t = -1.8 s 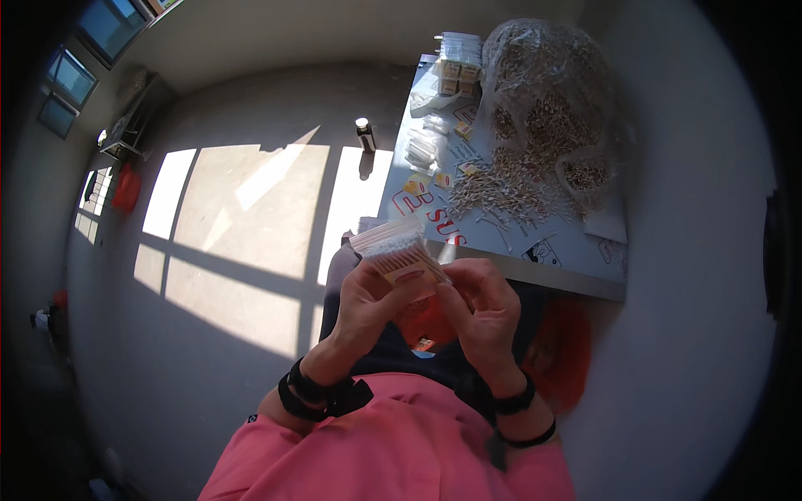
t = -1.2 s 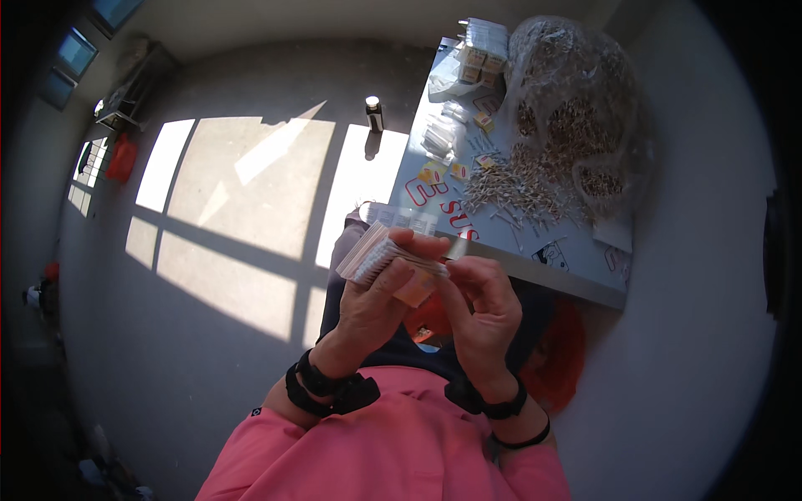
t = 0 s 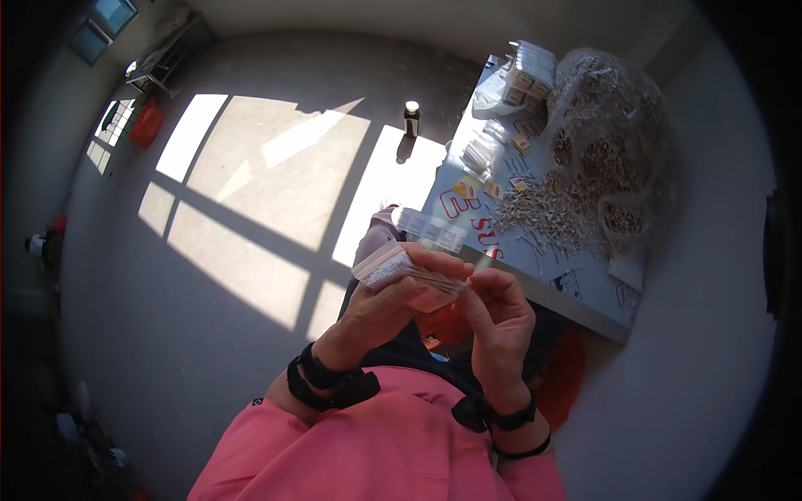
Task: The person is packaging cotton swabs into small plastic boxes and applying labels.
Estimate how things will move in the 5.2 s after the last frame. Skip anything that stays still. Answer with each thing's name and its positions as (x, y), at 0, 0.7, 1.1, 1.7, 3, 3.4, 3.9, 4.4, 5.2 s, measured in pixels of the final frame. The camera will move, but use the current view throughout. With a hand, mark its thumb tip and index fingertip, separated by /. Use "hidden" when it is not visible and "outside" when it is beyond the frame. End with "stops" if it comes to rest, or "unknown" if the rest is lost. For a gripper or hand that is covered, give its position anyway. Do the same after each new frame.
clear packet of cotton swabs with yellow label: (405, 276) (405, 302) (350, 291) (297, 390) (280, 407) (290, 402) (289, 399) (293, 399) (296, 397)
left hand: (411, 280)/(439, 251) (415, 304)/(435, 280) (359, 314)/(374, 285) (293, 410)/(311, 376) (276, 418)/(292, 390) (289, 412)/(308, 386) (291, 407)/(312, 382) (292, 412)/(312, 388) (296, 411)/(315, 390)
right hand: (466, 293)/(475, 274) (447, 311)/(445, 297) (394, 300)/(385, 288) (339, 381)/(328, 370) (308, 402)/(311, 402) (324, 402)/(327, 401) (322, 402)/(325, 403) (329, 397)/(324, 394) (336, 395)/(327, 390)

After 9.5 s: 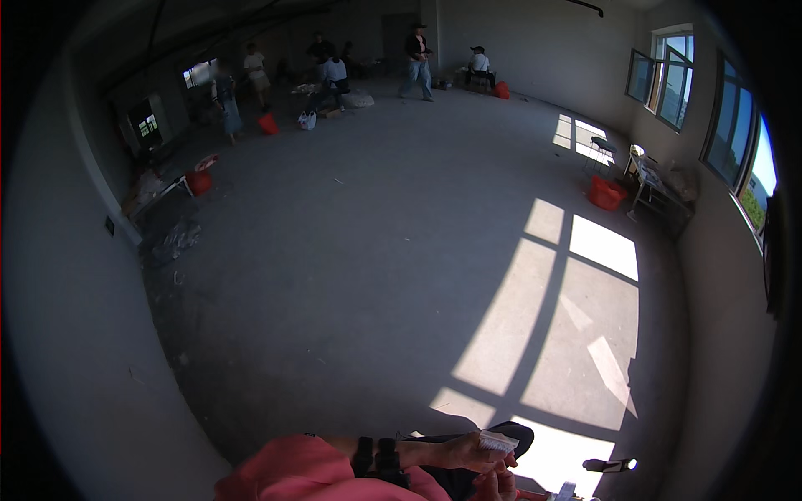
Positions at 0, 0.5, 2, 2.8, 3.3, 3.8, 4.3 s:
clear packet of cotton swabs with yellow label: (497, 445) (499, 445) (484, 461) outside outside hidden hidden
left hand: (503, 455)/(509, 464) (507, 455)/(509, 465) (492, 472)/(502, 462) (446, 464)/(476, 453) (445, 464)/(482, 445) (452, 471)/(492, 454) (450, 473)/(491, 455)
right hand: (494, 474)/(492, 469) (494, 473)/(493, 465) (480, 478)/(483, 470) outside outside outside outside

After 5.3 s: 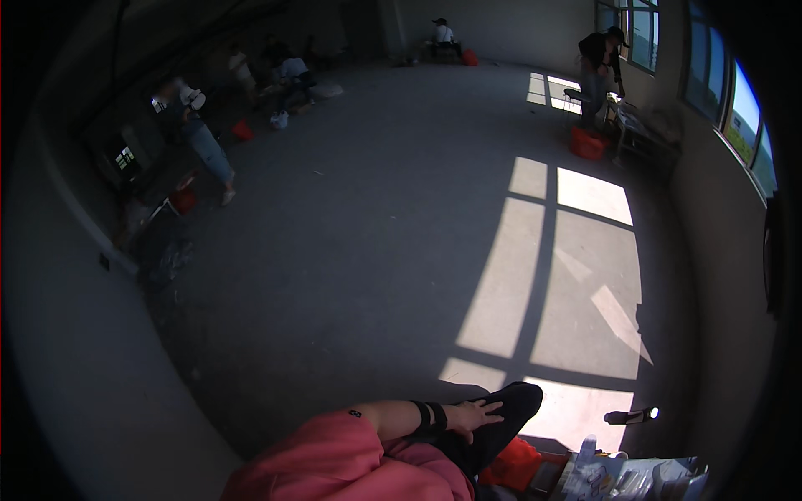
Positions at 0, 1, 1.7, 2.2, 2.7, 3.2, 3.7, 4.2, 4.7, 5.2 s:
clear packet of cotton swabs with yellow label: hidden hidden hidden outside outside outside (544, 498) (540, 445) (541, 438) (541, 437)
left hand: (464, 443)/(503, 418) (464, 442)/(509, 418) (454, 439)/(507, 417) (493, 432)/(544, 414) (507, 448)/(541, 443) outside (546, 500)/(546, 498) (541, 447)/(537, 444) (543, 437)/(537, 437) (544, 436)/(537, 435)
right hand: outside outside outside outside outside outside outside (554, 499)/(569, 493) outside outside

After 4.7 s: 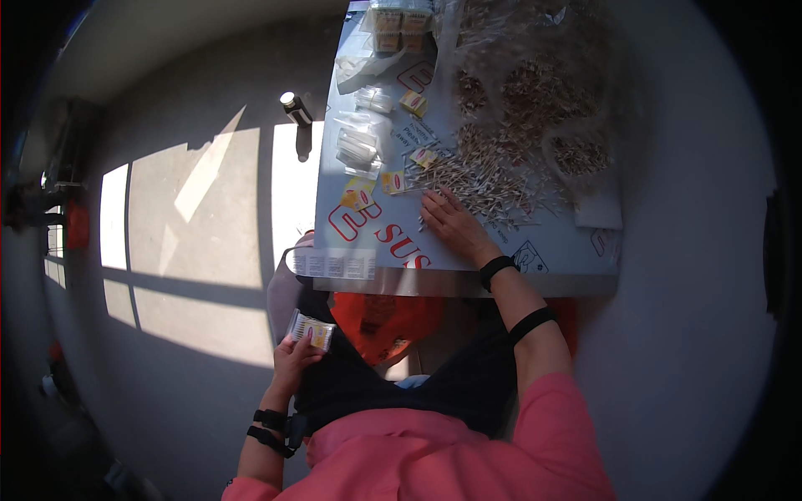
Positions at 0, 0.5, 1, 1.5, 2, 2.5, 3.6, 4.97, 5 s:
pile of loose cotton swabs: (482, 184) (500, 170) (497, 150) (496, 150) (519, 131) (509, 145) (509, 145) (522, 152) (522, 149)
small yellow label card: (424, 158) (424, 158) (424, 158) (424, 158) (424, 158) (429, 147) (393, 141) stops
right hand: (435, 223)/(424, 210) (474, 228)/(467, 204) (497, 175)/(496, 157) (436, 202)/(423, 190) (496, 159)/(493, 152) (446, 156)/(443, 150) (406, 162)/(416, 151) (502, 202)/(497, 183) (507, 190)/(502, 171)

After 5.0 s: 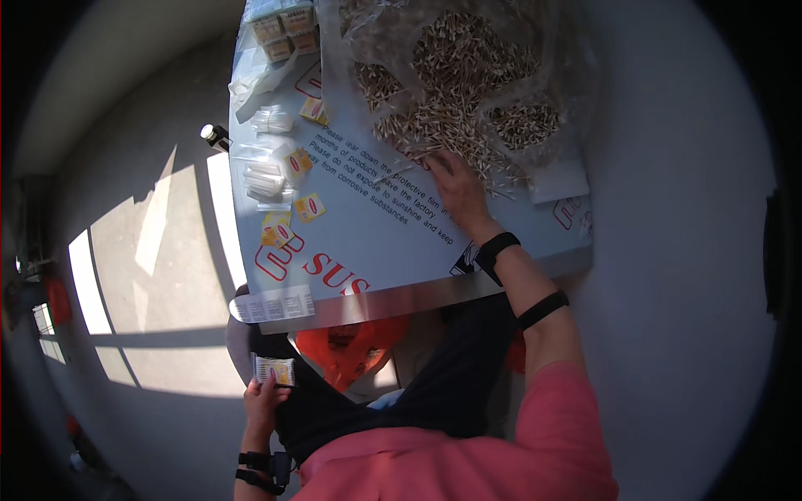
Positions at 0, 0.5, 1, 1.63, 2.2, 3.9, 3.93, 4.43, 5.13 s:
right hand: (441, 181)/(431, 162) (470, 162)/(465, 151) (495, 158)/(485, 136) (416, 215)/(408, 201) (481, 202)/(488, 191) (359, 223)/(337, 193) (364, 237)/(340, 207) (390, 285)/(378, 269) (364, 351)/(347, 324)

